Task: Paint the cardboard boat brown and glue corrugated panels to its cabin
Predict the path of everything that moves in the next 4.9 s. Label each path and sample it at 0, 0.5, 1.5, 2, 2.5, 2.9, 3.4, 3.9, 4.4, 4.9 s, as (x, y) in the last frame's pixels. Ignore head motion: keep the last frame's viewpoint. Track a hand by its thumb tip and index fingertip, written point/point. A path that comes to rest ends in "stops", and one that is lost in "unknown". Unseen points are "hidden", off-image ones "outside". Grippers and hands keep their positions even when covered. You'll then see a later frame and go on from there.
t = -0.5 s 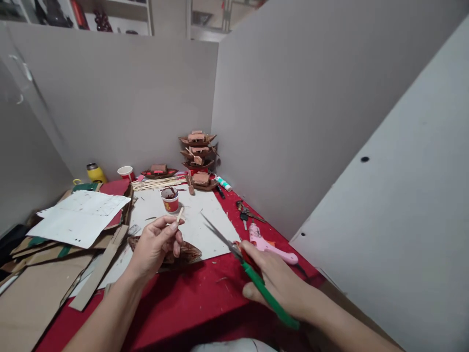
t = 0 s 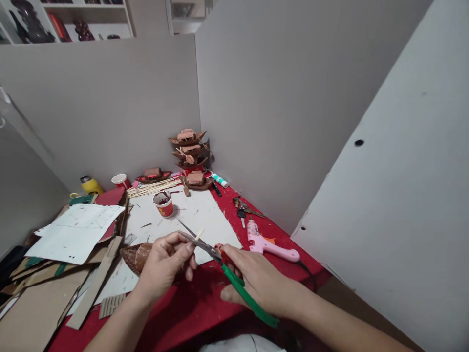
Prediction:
green and orange scissors: (226, 269) (229, 267) (236, 268) (234, 267) (230, 264) (232, 248) (230, 258) (229, 256) (229, 246) (234, 247)
short wooden stick: (198, 237) (203, 235) (207, 239) (204, 239) (199, 239) (198, 244) (181, 229) (177, 230) hidden hidden
left hand: (196, 243)/(196, 249) (201, 239)/(200, 246) (208, 246)/(204, 252) (207, 245)/(205, 248) (203, 241)/(200, 247) (204, 244)/(200, 253) (185, 230)/(180, 231) (181, 231)/(179, 232) (185, 228)/(188, 221) (159, 218)/(160, 215)
right hand: (216, 297)/(222, 267) (219, 285)/(225, 268) (229, 275)/(234, 271) (230, 276)/(232, 271) (226, 272)/(230, 273) (226, 258)/(233, 261) (224, 266)/(232, 271) (227, 259)/(230, 262) (214, 253)/(227, 260) (220, 254)/(234, 258)

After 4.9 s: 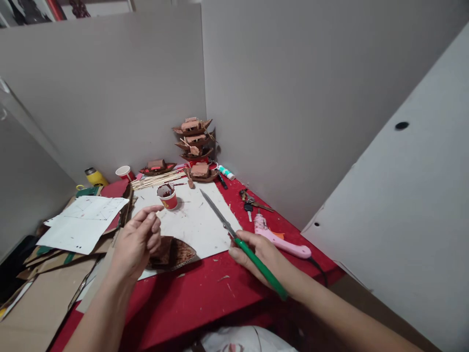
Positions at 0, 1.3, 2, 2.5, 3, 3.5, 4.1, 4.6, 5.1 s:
green and orange scissors: (239, 242) (221, 259) (230, 265) (254, 243) (223, 242) (213, 245) (215, 258) (219, 267) (221, 264)
short wooden stick: hidden (191, 233) (204, 241) (199, 232) (161, 236) (161, 231) (184, 231) (191, 235) (198, 235)
left hand: (160, 212)/(161, 208) (193, 235)/(193, 243) (206, 243)/(205, 249) (200, 233)/(201, 229) (163, 228)/(161, 229) (158, 232)/(157, 233) (183, 232)/(178, 233) (188, 236)/(186, 240) (196, 235)/(194, 244)
right hand: (224, 249)/(239, 254) (204, 270)/(213, 251) (217, 270)/(220, 257) (233, 243)/(245, 252) (210, 250)/(220, 252) (202, 255)/(209, 252) (201, 278)/(206, 257) (204, 284)/(208, 265) (206, 272)/(209, 262)

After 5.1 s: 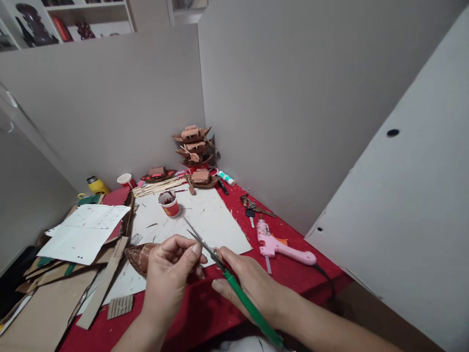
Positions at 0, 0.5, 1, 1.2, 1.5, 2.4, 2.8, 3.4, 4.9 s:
green and orange scissors: (226, 274) (234, 271) (252, 247) (247, 248) (226, 238) (220, 233) (221, 231) (216, 228) (216, 228)
short wooden stick: (202, 243) (212, 242) (199, 233) (172, 236) (134, 257) (149, 272) (143, 254) (137, 237) hidden
left hand: (200, 244)/(198, 253) (214, 242)/(210, 253) (199, 235)/(198, 235) (169, 235)/(168, 238) (132, 256)/(129, 260) (145, 271)/(147, 279) (136, 262)/(142, 259) (140, 236)/(140, 237) unknown
right hand: (210, 282)/(213, 271) (218, 277)/(221, 267) (234, 248)/(243, 266) (230, 247)/(237, 259) (220, 247)/(227, 246) (225, 236)/(225, 228) (224, 233)/(223, 225) (201, 256)/(197, 245) (193, 266)/(193, 267)

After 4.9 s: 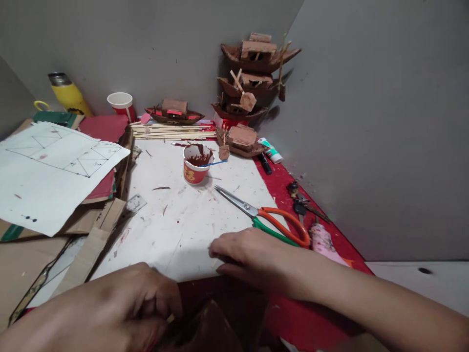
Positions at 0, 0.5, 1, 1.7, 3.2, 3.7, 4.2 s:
green and orange scissors: (262, 216) (262, 216) (262, 216) (262, 216) (255, 221) (263, 223) (281, 282)
short wooden stick: hidden (174, 257) (170, 251) (164, 234) (161, 255) (160, 254) (150, 258)
right hand: (222, 268)/(222, 268) (225, 249)/(226, 255) (223, 247)/(226, 256) (223, 248)/(226, 257) (272, 247)/(258, 224) (283, 240)/(276, 229) (269, 320)/(248, 263)

